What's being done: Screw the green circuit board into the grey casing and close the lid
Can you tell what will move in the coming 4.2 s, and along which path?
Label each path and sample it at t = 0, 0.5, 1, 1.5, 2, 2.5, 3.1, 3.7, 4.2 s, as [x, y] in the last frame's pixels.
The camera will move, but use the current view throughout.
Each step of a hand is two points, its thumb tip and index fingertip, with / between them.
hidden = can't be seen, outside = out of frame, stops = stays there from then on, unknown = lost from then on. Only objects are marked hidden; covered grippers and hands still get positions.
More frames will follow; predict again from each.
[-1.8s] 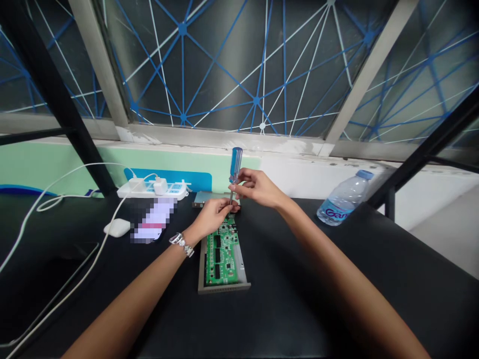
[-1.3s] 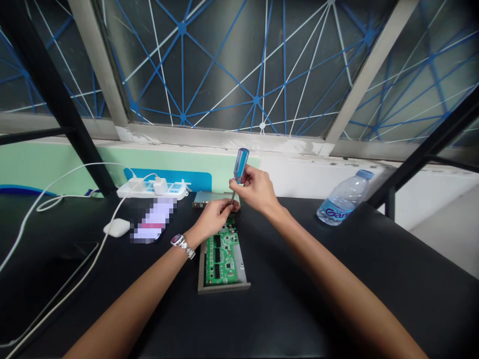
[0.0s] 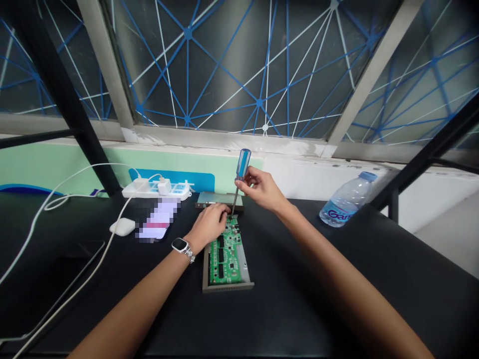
blue-handled screwdriver: [240, 177] [249, 178] [266, 250] [257, 295] stops
grey casing with green circuit board: [228, 256] [226, 252] [227, 252] [223, 246] [215, 234] [215, 234] [212, 234] [219, 234] [247, 207]
grey metal lid: [219, 199] [219, 199] [219, 199] [213, 201] [252, 186] [239, 229] [235, 230] [227, 232] [253, 203]
left hand: [226, 213]/[231, 213] [214, 229]/[200, 240] [213, 238]/[203, 241] [207, 232]/[201, 236] [204, 219]/[195, 206] [204, 216]/[196, 198] [205, 215]/[198, 198] [205, 215]/[199, 198] [212, 222]/[214, 224]
right hand: [236, 183]/[246, 185] [252, 174]/[261, 181] [259, 237]/[272, 241] [222, 208]/[222, 204] [267, 187]/[263, 186] [254, 218]/[242, 219] [251, 222]/[241, 223] [244, 222]/[236, 227] [263, 216]/[264, 192]

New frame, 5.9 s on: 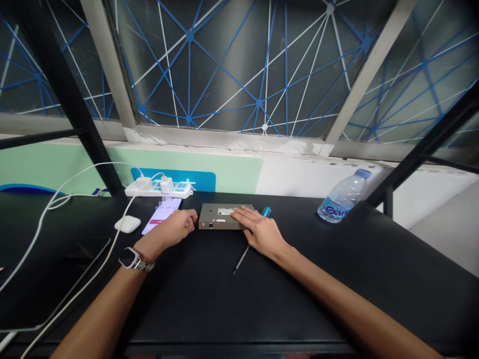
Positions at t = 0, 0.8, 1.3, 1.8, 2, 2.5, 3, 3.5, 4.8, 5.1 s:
blue-handled screwdriver: [248, 248] [248, 248] [255, 233] [267, 208] [286, 202] [291, 202] [285, 184] [258, 177] [254, 177] [253, 178]
grey metal lid: [225, 226] [246, 223] stops
left hand: [190, 227]/[195, 228] [232, 208]/[236, 209] [233, 210]/[234, 208] [233, 207]/[231, 204] [229, 205]/[228, 202] [233, 208]/[231, 205] [243, 218]/[246, 215] [239, 218]/[247, 216] [255, 213]/[250, 209] [251, 211]/[254, 214]
right hand: [250, 230]/[230, 213] [242, 227]/[231, 211] [255, 238]/[263, 248] [261, 208]/[266, 214] [270, 203]/[269, 205] [272, 203]/[270, 204] [265, 196]/[264, 201] [248, 196]/[249, 201] [247, 200]/[250, 202] [245, 199]/[246, 196]

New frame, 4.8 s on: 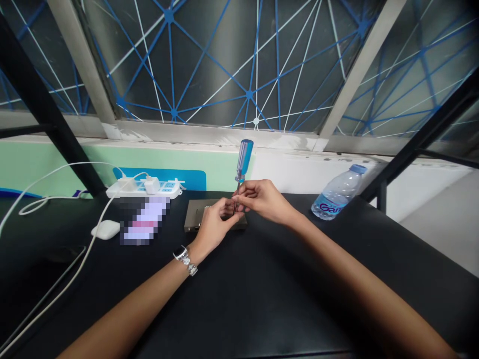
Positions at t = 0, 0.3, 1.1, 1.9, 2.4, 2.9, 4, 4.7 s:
blue-handled screwdriver: [241, 176] [240, 176] [239, 177] [241, 177] [237, 175] [243, 176] [255, 168] [256, 198]
grey casing with green circuit board: [215, 214] [215, 214] [215, 214] [215, 214] [215, 214] [215, 214] [218, 214] [208, 224]
grey metal lid: [234, 227] [234, 227] [234, 227] [234, 227] [234, 227] [234, 227] [222, 226] [205, 251]
left hand: [243, 214]/[239, 210] [239, 212]/[243, 214] [237, 212]/[242, 212] [238, 212]/[244, 216] [240, 213]/[235, 214] [238, 213]/[243, 211] [228, 230]/[227, 205] [220, 217]/[202, 214]
right hand: [234, 200]/[237, 202] [231, 199]/[233, 196] [231, 198]/[234, 192] [231, 197]/[230, 192] [231, 198]/[237, 198] [233, 196]/[231, 198] [244, 180]/[244, 184] [255, 191]/[256, 195]

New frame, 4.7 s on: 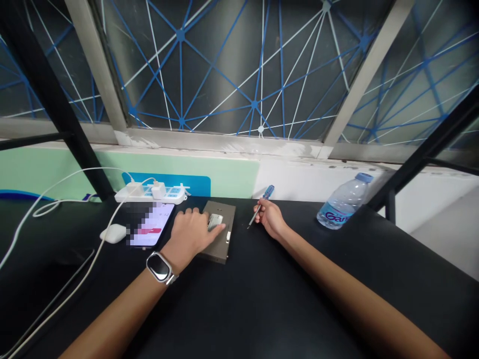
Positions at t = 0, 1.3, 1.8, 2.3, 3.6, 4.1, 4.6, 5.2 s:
blue-handled screwdriver: [261, 205] [260, 203] [239, 170] [237, 176] stops
grey casing with green circuit board: [214, 231] [212, 237] [217, 243] stops
grey metal lid: [211, 258] [210, 262] [217, 270] stops
left hand: [225, 224]/[207, 220] [236, 225]/[229, 206] [237, 229]/[227, 211] stops
right hand: [260, 198]/[260, 202] [258, 196]/[259, 203] [232, 178]/[234, 181] [231, 185]/[233, 188] [230, 191]/[237, 194] [229, 191]/[229, 191] [231, 192]/[234, 196] [228, 194]/[236, 195]

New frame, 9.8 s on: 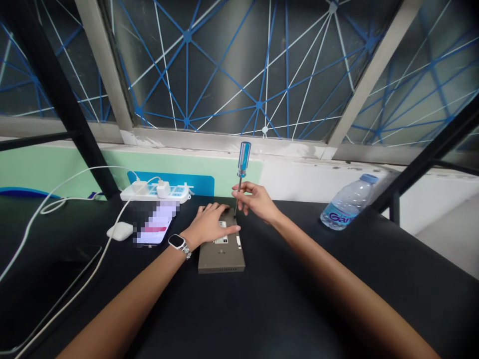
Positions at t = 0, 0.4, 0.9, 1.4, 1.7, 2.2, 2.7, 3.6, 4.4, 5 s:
blue-handled screwdriver: [241, 176] [239, 175] [260, 178] [278, 205] [278, 207] [278, 207] [273, 206] [263, 231] [247, 215] [247, 215]
grey casing with green circuit board: [222, 242] [222, 242] [221, 242] [221, 240] [221, 240] [221, 240] [221, 240] [226, 240] [230, 234] [236, 216]
grey metal lid: [222, 269] [222, 270] [221, 270] [221, 269] [221, 269] [221, 269] [221, 269] [226, 269] [231, 268] [237, 201]
left hand: [240, 228]/[230, 212] [240, 228]/[231, 212] [235, 224]/[232, 212] [228, 223]/[230, 223] [229, 223]/[230, 226] [189, 218]/[192, 222] [181, 225]/[186, 227] [227, 219]/[228, 211] [215, 208]/[217, 198] [201, 194]/[208, 188]
right hand: [232, 194]/[234, 192] [235, 192]/[233, 194] [250, 189]/[249, 191] [261, 207]/[270, 207] [262, 209]/[270, 209] [263, 208]/[271, 208] [258, 210]/[267, 210] [256, 225]/[264, 236] [239, 233]/[236, 225] [253, 226]/[254, 213]

